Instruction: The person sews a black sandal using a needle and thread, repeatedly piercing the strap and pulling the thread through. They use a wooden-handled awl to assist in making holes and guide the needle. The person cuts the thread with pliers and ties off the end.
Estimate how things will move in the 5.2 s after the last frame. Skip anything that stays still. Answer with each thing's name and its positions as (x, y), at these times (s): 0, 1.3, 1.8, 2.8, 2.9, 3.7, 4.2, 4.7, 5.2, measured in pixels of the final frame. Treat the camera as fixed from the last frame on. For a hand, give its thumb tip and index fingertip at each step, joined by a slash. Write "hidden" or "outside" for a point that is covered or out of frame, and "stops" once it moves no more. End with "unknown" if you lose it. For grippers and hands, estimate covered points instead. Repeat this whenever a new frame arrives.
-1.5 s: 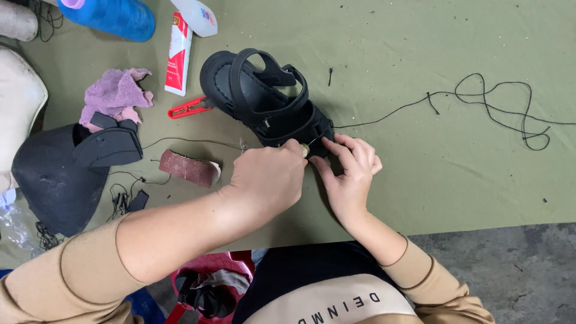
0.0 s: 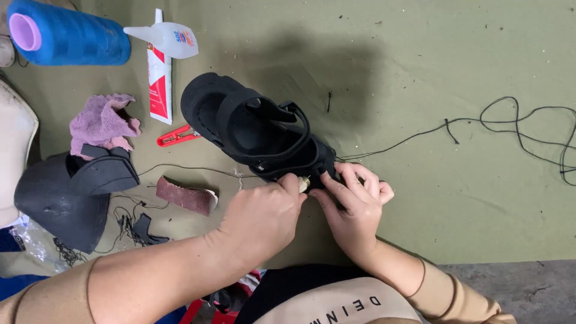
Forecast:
black sandal: (259, 131) (246, 150) (260, 140) (263, 127) (262, 127) (262, 128) (257, 139) (252, 140) (240, 126)
wooden-handled awl: (302, 184) (267, 205) (284, 190) (298, 173) (297, 173) (289, 173) (281, 178) (279, 172) (265, 162)
left hand: (300, 195)/(284, 194) (272, 212)/(258, 202) (269, 202)/(263, 188) (294, 180)/(280, 173) (293, 181)/(279, 171) (280, 187)/(271, 175) (280, 190)/(271, 179) (275, 184)/(269, 173) (264, 176)/(255, 162)
right hand: (312, 187)/(320, 175) (307, 206)/(300, 208) (314, 193)/(314, 185) (315, 185)/(324, 175) (315, 184)/(323, 175) (316, 185)/(314, 180) (334, 193)/(338, 188) (331, 194)/(325, 203) (323, 194)/(316, 202)

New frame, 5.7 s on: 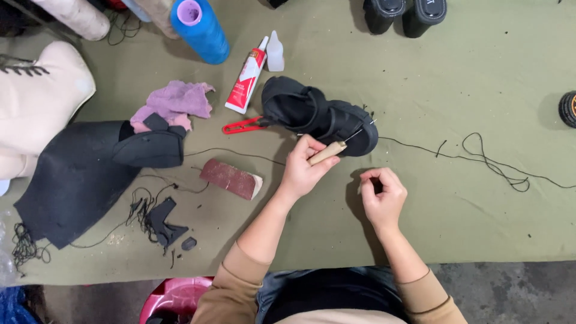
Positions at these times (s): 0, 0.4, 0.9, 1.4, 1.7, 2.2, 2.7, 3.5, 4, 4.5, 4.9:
wooden-handled awl: (333, 149) (334, 147) (329, 149) (334, 149) (337, 146) (339, 148) (339, 146) (341, 147) (341, 148) (351, 135) (349, 136)
long black thread: (465, 157) (465, 157) (466, 161) (440, 145) (426, 91) (468, 143) (469, 154) stops
left hand: (337, 160)/(324, 148) (337, 159)/(325, 148) (333, 157)/(321, 146) (336, 159)/(322, 153) (339, 157)/(324, 153) (340, 155)/(330, 157) (340, 156)/(330, 152) (336, 153)/(330, 164) (332, 148)/(333, 165) (340, 134)/(349, 153) (339, 134)/(349, 152)
right hand: (367, 176)/(362, 180) (368, 180)/(363, 181) (371, 149)/(381, 119) (471, 77)/(460, 87) (479, 45)/(465, 54) (435, 69)/(431, 59) (382, 117)/(397, 105) (386, 118)/(402, 102) (381, 122)/(386, 111) (389, 114)/(382, 103) (369, 119)/(379, 107)

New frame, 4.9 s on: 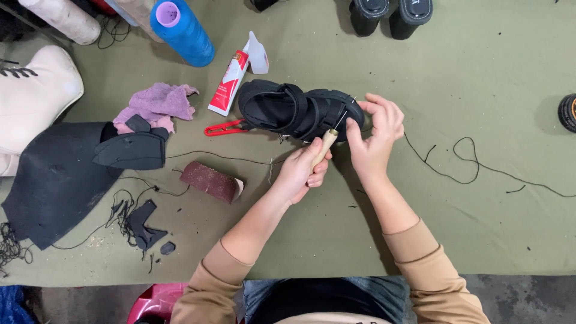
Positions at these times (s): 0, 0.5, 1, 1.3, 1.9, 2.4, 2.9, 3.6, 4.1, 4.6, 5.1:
black sandal: (301, 112) (302, 112) (296, 113) (292, 112) (290, 116) (287, 122) (285, 120) (282, 123) (293, 124) (300, 126) (314, 105)
wooden-handled awl: (328, 139) (327, 142) (330, 138) (331, 137) (332, 137) (327, 141) (328, 142) (325, 145) (314, 161) (315, 170) (338, 128)
left hand: (318, 137)/(329, 156) (321, 138)/(332, 151) (323, 131)/(332, 152) (323, 132)/(334, 151) (332, 140)/(334, 158) (316, 137)/(327, 156) (331, 147)/(326, 164) (328, 149)/(325, 159) (309, 164)/(310, 182) (311, 171)/(307, 188) (335, 128)/(338, 149)
right hand: (347, 121)/(356, 108) (352, 118)/(357, 111) (361, 106)/(353, 104) (360, 103)/(351, 103) (358, 102)/(347, 103) (352, 100)/(345, 104) (351, 104)/(346, 111) (347, 103)/(343, 112) (365, 130)/(360, 144) (310, 116)/(311, 100) (368, 124)/(383, 98)

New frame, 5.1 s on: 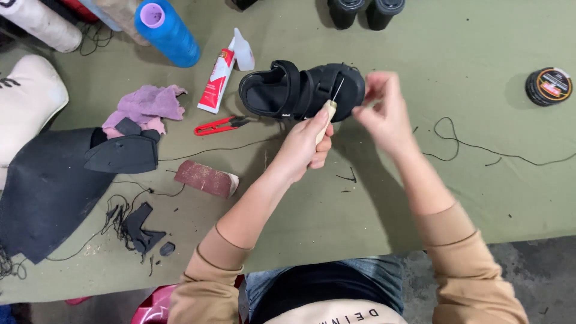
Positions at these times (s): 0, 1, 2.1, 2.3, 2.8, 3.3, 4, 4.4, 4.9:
black sandal: (302, 91) (308, 103) (306, 105) (306, 104) (308, 105) stops
wooden-handled awl: (328, 112) (334, 134) (333, 141) (331, 139) (331, 140) (325, 150) stops
left hand: (325, 111)/(329, 133) (336, 143)/(325, 151) (328, 141)/(333, 157) (336, 149)/(323, 157) (335, 150)/(321, 154) (328, 153)/(327, 165) (328, 157)/(318, 164) stops
right hand: (355, 106)/(367, 81) (340, 114)/(346, 106) (341, 116)/(346, 109) (338, 115)/(344, 107) (338, 114)/(344, 107) (341, 115)/(346, 108) (339, 114)/(346, 104) (340, 116)/(346, 109) (339, 116)/(345, 111)

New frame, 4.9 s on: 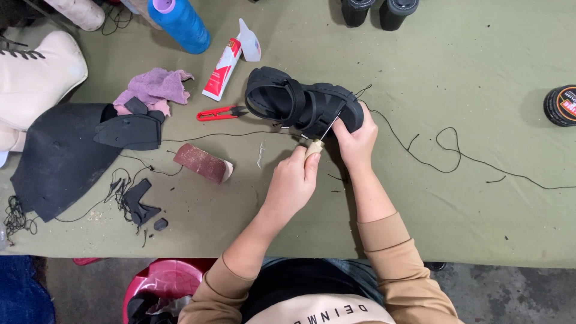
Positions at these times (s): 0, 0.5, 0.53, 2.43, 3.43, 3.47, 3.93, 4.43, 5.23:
black sandal: (304, 104) (304, 103) (304, 103) (309, 105) (304, 114) (304, 114) (304, 114) (304, 122) (301, 125)
wooden-handled awl: (315, 148) (315, 147) (315, 147) hidden (214, 122) (212, 124) (199, 143) (183, 138) (183, 138)
left hand: (316, 155)/(309, 162) (314, 152)/(311, 159) (314, 153)/(310, 159) outside (218, 134)/(204, 134) (219, 136)/(204, 136) (200, 154)/(185, 151) (334, 90)/(325, 81) (335, 92)/(311, 103)
right hand: (333, 115)/(340, 111) (334, 115)/(340, 110) (333, 115)/(340, 110) (345, 122)/(346, 97) (368, 145)/(360, 135) (364, 146)/(357, 134) (354, 142)/(352, 137) (342, 152)/(343, 157) (357, 148)/(349, 139)

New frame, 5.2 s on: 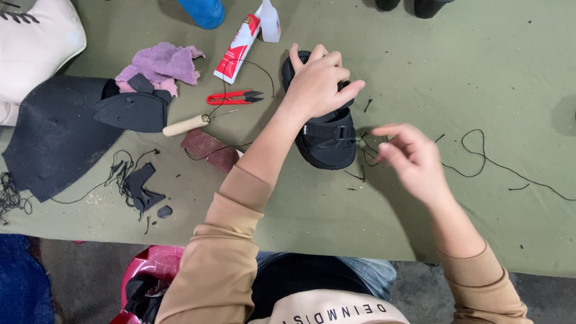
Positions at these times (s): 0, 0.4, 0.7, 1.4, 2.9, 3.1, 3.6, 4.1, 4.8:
long black thread: (466, 151) (465, 151) (464, 150) (455, 166) (463, 154) (463, 153) (434, 173) (463, 153) (463, 153)
left hand: (362, 83)/(334, 94) (369, 100)/(336, 91) (366, 99)/(335, 92) (360, 94)/(335, 92) stops
right hand: (382, 146)/(373, 135) (359, 157)/(358, 154) (361, 152)/(363, 160) (390, 164)/(387, 170) (372, 169)/(383, 155) (372, 158)/(376, 158) (447, 202)/(448, 203) (406, 172)/(414, 157) (378, 153)/(378, 140)

